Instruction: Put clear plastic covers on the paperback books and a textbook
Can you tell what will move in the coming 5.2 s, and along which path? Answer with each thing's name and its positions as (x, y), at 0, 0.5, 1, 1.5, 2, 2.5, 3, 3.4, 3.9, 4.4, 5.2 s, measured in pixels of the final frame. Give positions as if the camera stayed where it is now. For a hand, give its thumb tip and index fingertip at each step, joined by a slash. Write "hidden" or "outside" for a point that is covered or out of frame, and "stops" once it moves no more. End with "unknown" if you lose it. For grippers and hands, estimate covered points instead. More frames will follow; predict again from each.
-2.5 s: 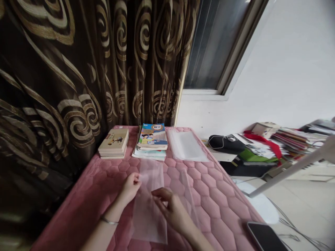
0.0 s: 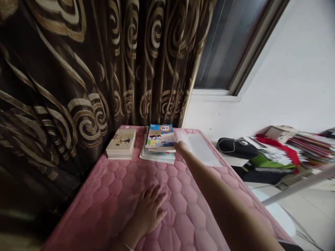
clear plastic book cover: (167, 206) (167, 206) (167, 206) (167, 206) (152, 214) (146, 208) (145, 199) (141, 194) stops
blue math textbook: hidden (162, 143) (171, 167) (201, 212) (197, 213) (196, 211) (193, 201) stops
left hand: (163, 212)/(167, 194) (164, 212)/(168, 194) (164, 209)/(166, 196) (163, 210)/(166, 196) (132, 188)/(131, 182) (123, 187)/(124, 192) (123, 183)/(123, 185) (159, 212)/(160, 204) (166, 235)/(169, 212) (165, 237)/(169, 214) (167, 234)/(171, 209)

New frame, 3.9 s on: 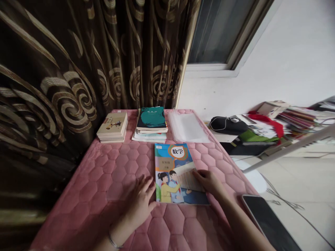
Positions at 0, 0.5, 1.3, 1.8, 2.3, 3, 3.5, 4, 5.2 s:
clear plastic book cover: (133, 172) (133, 172) (133, 172) (133, 172) (133, 172) (133, 172) (133, 172) (134, 175) (158, 151)
left hand: (155, 200)/(158, 183) (154, 201)/(157, 184) (156, 198)/(159, 180) (154, 197)/(158, 179) (156, 198)/(158, 179) (158, 200)/(158, 179) (152, 195)/(153, 179) (116, 178)/(111, 172) (147, 126)/(151, 129)
right hand: (193, 171)/(197, 180) (191, 171)/(196, 181) (192, 170)/(198, 178) (192, 170)/(198, 178) (195, 174)/(192, 172) (196, 176)/(193, 172) (194, 175)/(194, 171) (188, 173)/(193, 167) unknown

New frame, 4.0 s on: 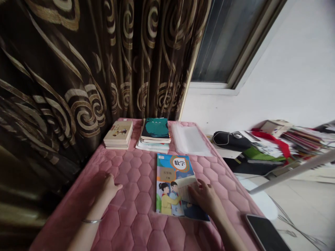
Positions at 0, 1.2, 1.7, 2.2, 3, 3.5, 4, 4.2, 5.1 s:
clear plastic book cover: (136, 183) (161, 160) (162, 157) stops
blue math textbook: (179, 185) hidden hidden (163, 192) (163, 190) (160, 193) stops
left hand: (118, 184)/(113, 178) (152, 135)/(156, 138) (151, 132)/(153, 135) (161, 196)/(164, 184) (148, 207)/(154, 201) (144, 171)/(141, 168) unknown

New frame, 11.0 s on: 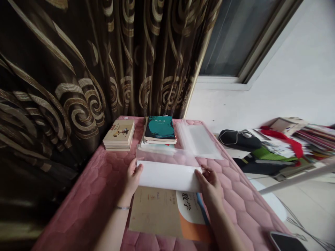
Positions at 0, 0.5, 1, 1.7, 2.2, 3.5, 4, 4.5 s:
left hand: (143, 164)/(143, 160) (143, 163)/(142, 159) (143, 164)/(142, 159) (142, 163)/(143, 160) (142, 163)/(142, 162) (141, 163)/(142, 167) stops
right hand: (197, 170)/(202, 166) (199, 170)/(202, 164) (200, 170)/(199, 167) (200, 170)/(202, 171) (199, 170)/(200, 176) (200, 170)/(198, 176) (200, 170)/(199, 177) (198, 171)/(196, 174)

